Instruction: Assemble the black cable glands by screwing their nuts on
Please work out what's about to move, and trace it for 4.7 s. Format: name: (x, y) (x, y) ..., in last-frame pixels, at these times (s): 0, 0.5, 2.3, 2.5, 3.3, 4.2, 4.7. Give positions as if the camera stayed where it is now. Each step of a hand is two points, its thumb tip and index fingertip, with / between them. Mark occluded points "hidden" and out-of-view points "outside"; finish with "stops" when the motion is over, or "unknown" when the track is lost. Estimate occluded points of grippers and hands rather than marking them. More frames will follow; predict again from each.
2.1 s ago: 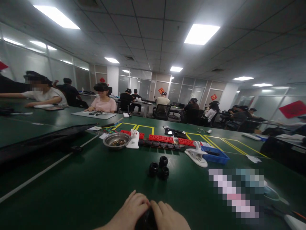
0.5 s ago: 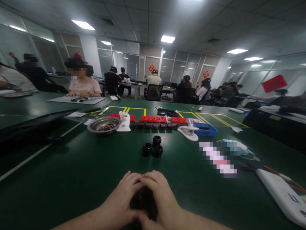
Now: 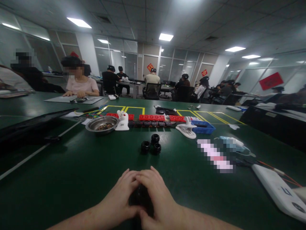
black cable gland: (142, 198) (143, 195) (142, 194) (142, 193) (206, 220) (266, 205) (263, 204)
left hand: (140, 210)/(148, 181) (139, 206)/(148, 186) (143, 211)/(147, 188) (145, 209)/(147, 187) (145, 221)/(148, 192) unknown
right hand: (143, 212)/(137, 181) (144, 203)/(140, 182) unknown

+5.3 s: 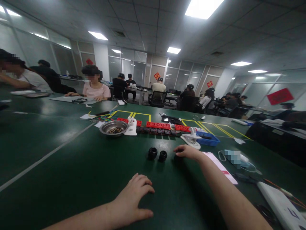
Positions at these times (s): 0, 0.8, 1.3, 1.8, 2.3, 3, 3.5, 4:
black cable gland: (179, 154) (152, 202) (152, 201) (152, 201) (152, 204) (150, 204) (152, 205) (152, 202)
left hand: (153, 218)/(156, 194) (153, 224)/(153, 198) (151, 217)/(154, 194) (149, 214)/(154, 195) (150, 216)/(155, 196) (147, 214)/(157, 194) stops
right hand: (177, 155)/(174, 152) (152, 212)/(154, 193) (157, 215)/(151, 191) (154, 213)/(152, 195) (155, 218)/(150, 187) (154, 216)/(147, 194) (154, 218)/(151, 190) (154, 210)/(152, 191)

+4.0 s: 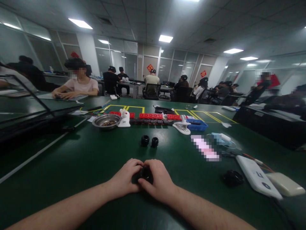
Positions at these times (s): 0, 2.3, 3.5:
right hand: (144, 182)/(142, 168) (148, 160)/(150, 152) (144, 181)/(141, 167)

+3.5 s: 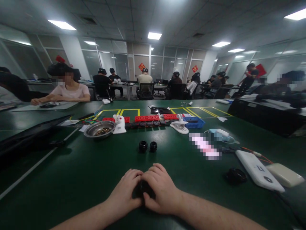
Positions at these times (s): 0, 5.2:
black cable gland: (144, 189) (146, 180)

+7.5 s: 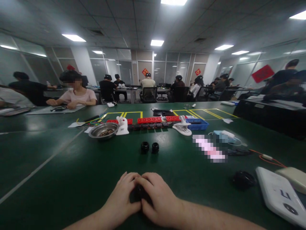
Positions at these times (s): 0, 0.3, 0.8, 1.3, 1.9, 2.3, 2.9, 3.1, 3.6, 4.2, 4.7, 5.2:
black cable gland: (243, 180) (243, 180) (243, 180) (243, 180) (243, 180) (243, 180) (239, 179) (221, 174) (215, 171) stops
left hand: (138, 201)/(145, 184) (138, 201)/(143, 188) (138, 200)/(144, 186) (139, 201)/(144, 185) (142, 200)/(144, 183) (143, 201)/(143, 181) (144, 202)/(143, 182) (144, 201)/(143, 181) (144, 201)/(143, 182) (141, 200)/(144, 183) (137, 202)/(144, 184) (138, 205)/(145, 184)
right hand: (145, 204)/(135, 181) (141, 202)/(139, 179) (141, 200)/(137, 182) (141, 201)/(139, 181) (143, 205)/(137, 177) (195, 157)/(192, 144) (244, 187)/(233, 172) (225, 182)/(214, 166) (222, 177)/(210, 157) (138, 196)/(141, 178) (134, 206)/(137, 179) (136, 208)/(136, 177)

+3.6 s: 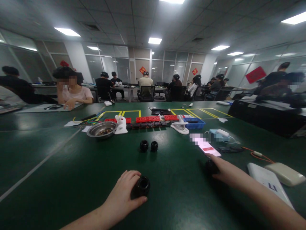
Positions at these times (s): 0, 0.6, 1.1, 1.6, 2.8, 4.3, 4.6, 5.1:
left hand: (145, 197)/(144, 179) (142, 196)/(144, 181) (138, 198)/(144, 181) (139, 201)/(145, 181) (141, 198)/(145, 183) (139, 198)/(144, 183) (140, 196)/(145, 182) (141, 196)/(146, 183)
right hand: (217, 173)/(207, 154) (139, 192)/(141, 175) (136, 201)/(137, 176) (137, 203)/(137, 174) (138, 200)/(141, 170) (142, 197)/(140, 173) (144, 192)/(140, 176) (141, 192)/(140, 174)

